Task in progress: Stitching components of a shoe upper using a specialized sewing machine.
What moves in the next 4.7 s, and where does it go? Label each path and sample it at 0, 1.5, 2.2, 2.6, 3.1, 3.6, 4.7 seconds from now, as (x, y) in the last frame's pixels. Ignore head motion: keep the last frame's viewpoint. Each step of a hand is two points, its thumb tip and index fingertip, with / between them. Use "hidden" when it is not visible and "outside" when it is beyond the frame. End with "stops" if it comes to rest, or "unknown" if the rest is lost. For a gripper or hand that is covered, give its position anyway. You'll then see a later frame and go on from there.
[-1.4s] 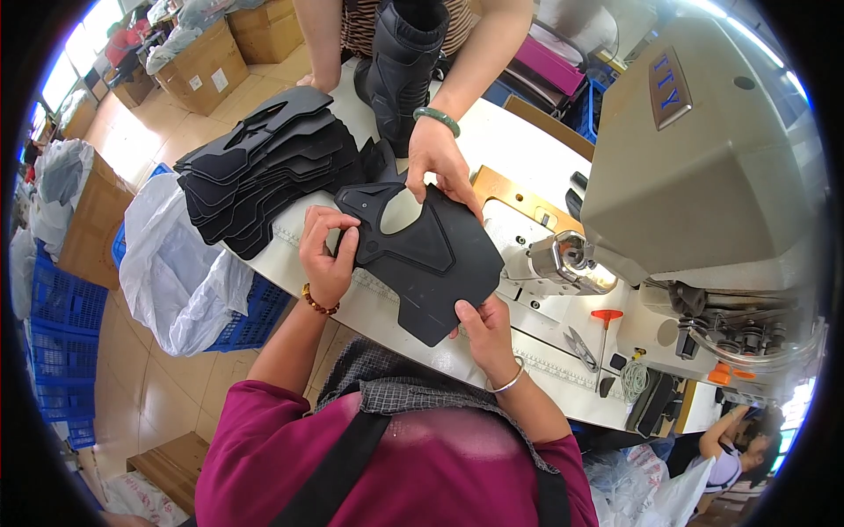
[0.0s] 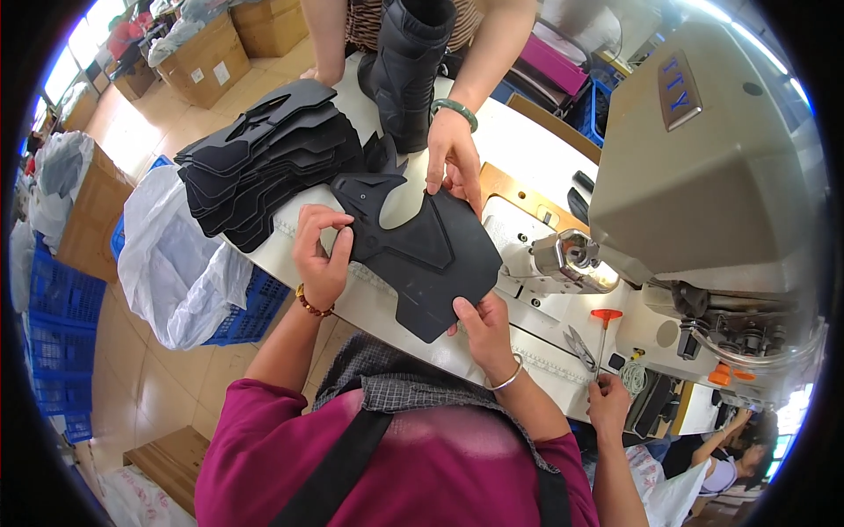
black shoe upper panel with molded overlays: (417, 246) (409, 284) stops
left hand: (346, 230)/(346, 225) (400, 299)/(402, 297) (254, 194)/(253, 177) (242, 165)/(244, 137) (248, 152)/(238, 137) stops
right hand: (454, 299)/(447, 292) (416, 310)/(436, 280) (435, 338)/(442, 299) (486, 341)/(495, 320) (469, 345)/(482, 318) stops

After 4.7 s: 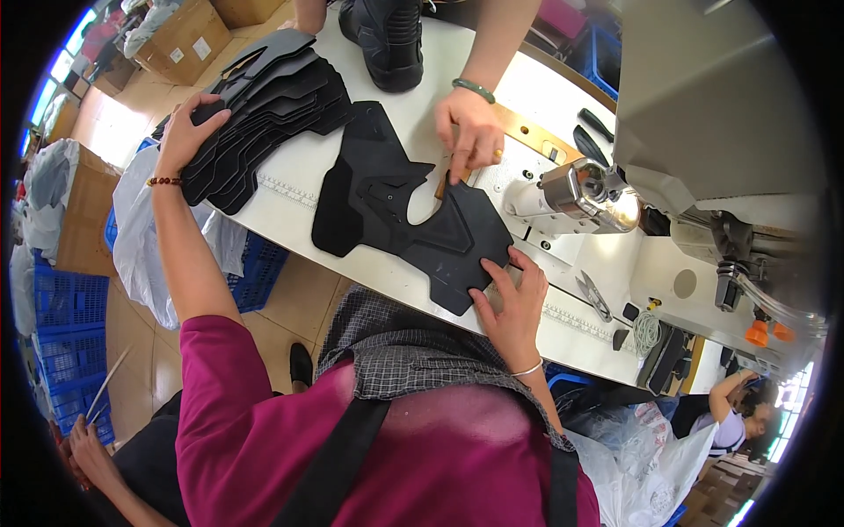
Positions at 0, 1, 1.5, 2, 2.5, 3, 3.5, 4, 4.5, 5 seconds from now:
left hand: (224, 113)/(215, 99) (223, 117)/(216, 102) (223, 114)/(216, 99) (224, 115)/(216, 100) (228, 109)/(218, 101) (240, 102)/(219, 107) (235, 109)/(220, 99) (230, 110)/(216, 98) (226, 115)/(223, 93) (221, 116)/(214, 105)
right hand: (475, 293)/(488, 263) (474, 293)/(487, 264) (474, 291)/(487, 262) (473, 293)/(486, 264) (457, 310)/(479, 272) (478, 306)/(493, 291) (478, 306)/(482, 295) (481, 309)/(484, 298) (476, 304)/(480, 295) (468, 298)/(473, 291)

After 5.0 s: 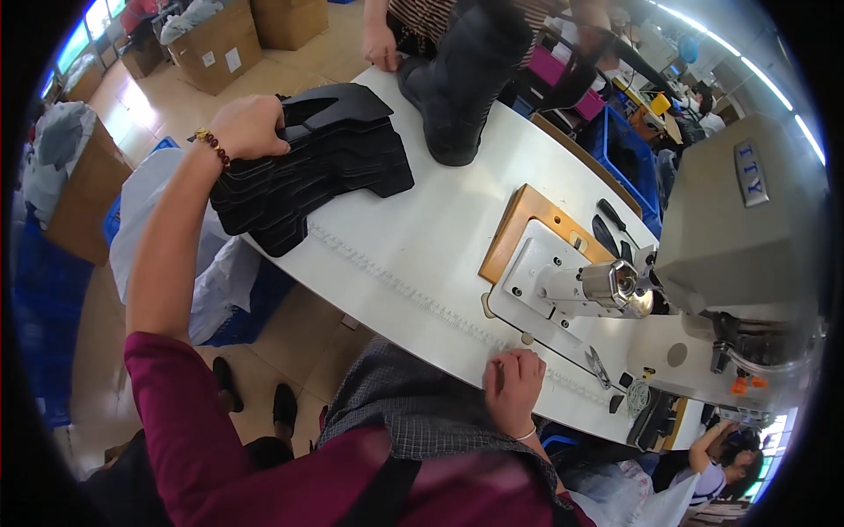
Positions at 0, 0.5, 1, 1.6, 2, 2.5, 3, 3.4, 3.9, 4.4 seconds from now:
black U-shaped shoe upper panel: (301, 113) (290, 109) (461, 360) (488, 370) (493, 344) (489, 357) (465, 325) (452, 314) (438, 300) (432, 293)
metal thread snips: (599, 368) (599, 368) (599, 368) (599, 368) (599, 368) (599, 368) (592, 357) (584, 360) (548, 370) (548, 369)
left hand: (275, 146)/(267, 132) (276, 129)/(271, 103) (424, 410)/(479, 388) (436, 378)/(492, 362) (454, 340)/(490, 328) (479, 364)/(497, 351) (453, 334)/(470, 318) (440, 323)/(455, 307) (424, 308)/(443, 292) (419, 305)/(439, 285)
right hand: (492, 366)/(498, 360) (490, 367)/(497, 360) (504, 367)/(489, 333) (539, 390)/(553, 373) (531, 371)/(561, 355) (540, 377)/(560, 362) (579, 372)/(592, 360) (585, 374)/(593, 365) (555, 384)/(564, 372) (554, 382)/(566, 371)

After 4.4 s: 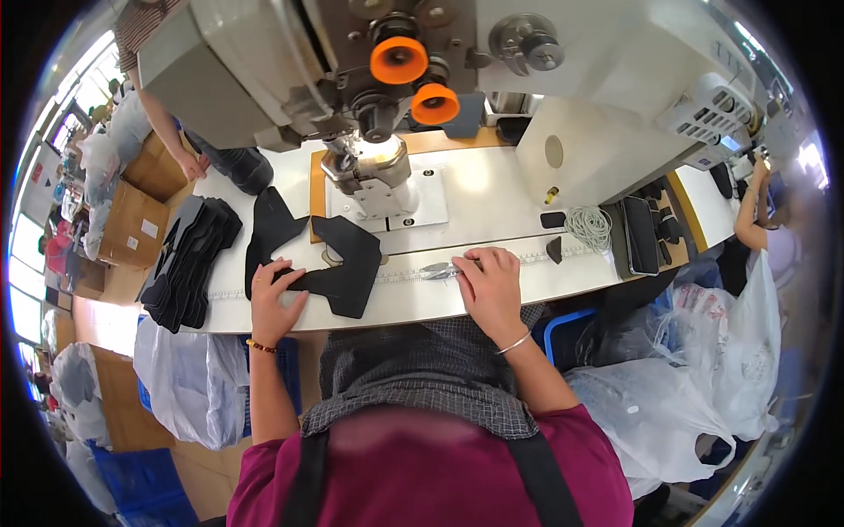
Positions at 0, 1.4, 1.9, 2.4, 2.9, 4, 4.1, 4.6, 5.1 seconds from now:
metal thread snips: (446, 270) (456, 271) (434, 281) (420, 279) stops
left hand: (303, 295)/(300, 273) (310, 298)/(305, 277) (309, 292)/(304, 272) (298, 286)/(291, 273) (287, 279)/(283, 270) (546, 299)/(548, 244) (561, 284)/(560, 227) (580, 277)/(571, 224) (580, 272)/(570, 220)
right hand: (461, 277)/(459, 260) (449, 217)/(444, 202) (447, 291)/(440, 277) (510, 261)/(517, 236) (549, 257)/(560, 233) (562, 266)/(561, 245) (571, 264)/(571, 241) (778, 165)/(784, 152) (750, 61)/(747, 57)

